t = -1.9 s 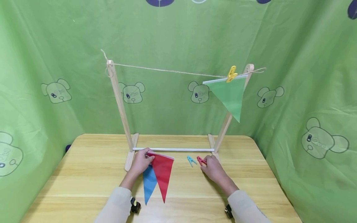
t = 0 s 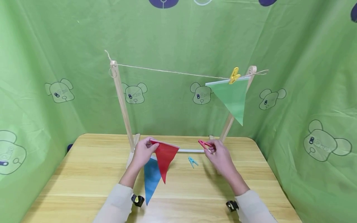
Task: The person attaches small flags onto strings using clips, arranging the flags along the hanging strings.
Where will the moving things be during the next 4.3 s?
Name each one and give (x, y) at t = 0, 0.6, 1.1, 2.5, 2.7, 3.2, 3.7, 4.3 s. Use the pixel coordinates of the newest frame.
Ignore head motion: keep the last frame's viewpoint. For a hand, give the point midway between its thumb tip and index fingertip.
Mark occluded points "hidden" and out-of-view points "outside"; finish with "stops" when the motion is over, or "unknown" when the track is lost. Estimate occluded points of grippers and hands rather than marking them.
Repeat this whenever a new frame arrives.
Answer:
red triangular flag: (165, 157) (165, 145) (165, 140) (170, 128) (170, 127) (171, 123) (172, 119) (175, 114)
red clothespin: (205, 145) (203, 136) (202, 132) (202, 116) (202, 114) (200, 106) (199, 97) (200, 85)
left hand: (168, 143) (166, 134) (167, 129) (170, 116) (170, 114) (171, 110) (171, 105) (173, 99)
right hand: (214, 146) (213, 138) (212, 133) (214, 118) (214, 116) (212, 108) (212, 98) (213, 86)

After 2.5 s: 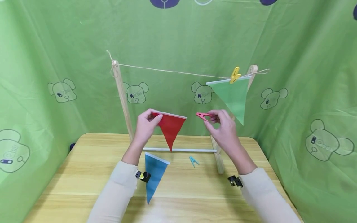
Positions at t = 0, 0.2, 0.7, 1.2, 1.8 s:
red triangular flag: (171, 127) (171, 126) (172, 123) (173, 119) (176, 113)
red clothespin: (203, 116) (203, 113) (201, 105) (200, 96) (200, 85)
left hand: (171, 115) (171, 114) (172, 110) (172, 105) (174, 99)
right hand: (215, 118) (215, 115) (213, 107) (213, 98) (214, 85)

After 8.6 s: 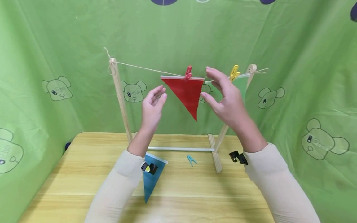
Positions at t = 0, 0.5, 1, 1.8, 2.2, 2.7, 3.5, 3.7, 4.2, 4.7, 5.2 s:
left hand: (173, 90) (171, 99) (170, 109) (168, 125) (167, 137) (166, 146) (163, 154) (162, 154) (161, 155) (160, 157) (160, 158)
right hand: (212, 83) (214, 100) (217, 117) (214, 132) (210, 139) (207, 146) (201, 155) (200, 156) (199, 158) (199, 161) (200, 163)

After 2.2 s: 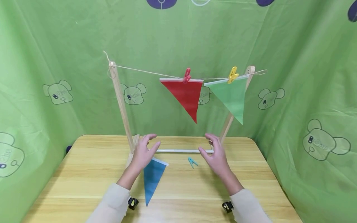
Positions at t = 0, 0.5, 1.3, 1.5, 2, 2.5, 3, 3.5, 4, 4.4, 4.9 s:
left hand: (167, 139) (166, 148) (163, 157) (162, 156) (161, 157) (161, 159) (161, 160) (161, 163) stops
right hand: (210, 140) (207, 148) (201, 157) (200, 158) (200, 160) (200, 163) stops

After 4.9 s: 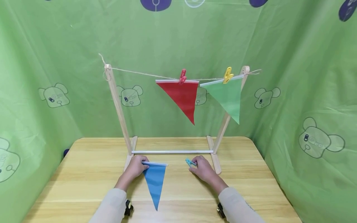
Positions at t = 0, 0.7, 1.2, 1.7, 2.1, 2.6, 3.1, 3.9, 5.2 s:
blue triangular flag: (155, 179) (157, 177) (157, 176) (155, 175) (155, 172) (154, 169) (153, 166) (148, 157) (145, 143)
light blue clothespin: (191, 163) (192, 163) (192, 162) (193, 159) (193, 157) (195, 155) (195, 151) (192, 141) (189, 130)
left hand: (158, 165) (159, 164) (159, 163) (159, 159) (158, 157) (157, 156) (158, 153) (154, 146) (148, 131)
right hand: (199, 165) (201, 164) (201, 163) (201, 159) (203, 156) (204, 155) (205, 151) (203, 141) (201, 130)

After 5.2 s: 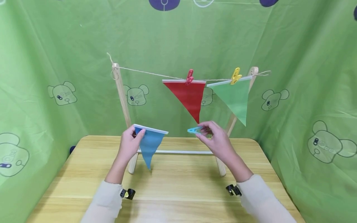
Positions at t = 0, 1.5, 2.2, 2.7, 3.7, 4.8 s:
blue triangular flag: (150, 142) (150, 124) (149, 118) (150, 114) (151, 105) (148, 97)
light blue clothespin: (194, 130) (186, 110) (181, 97) (177, 89) (160, 73) (153, 66)
left hand: (154, 130) (151, 111) (149, 104) (149, 101) (148, 92) (145, 80)
right hand: (206, 131) (197, 111) (192, 98) (189, 90) (172, 74) (163, 66)

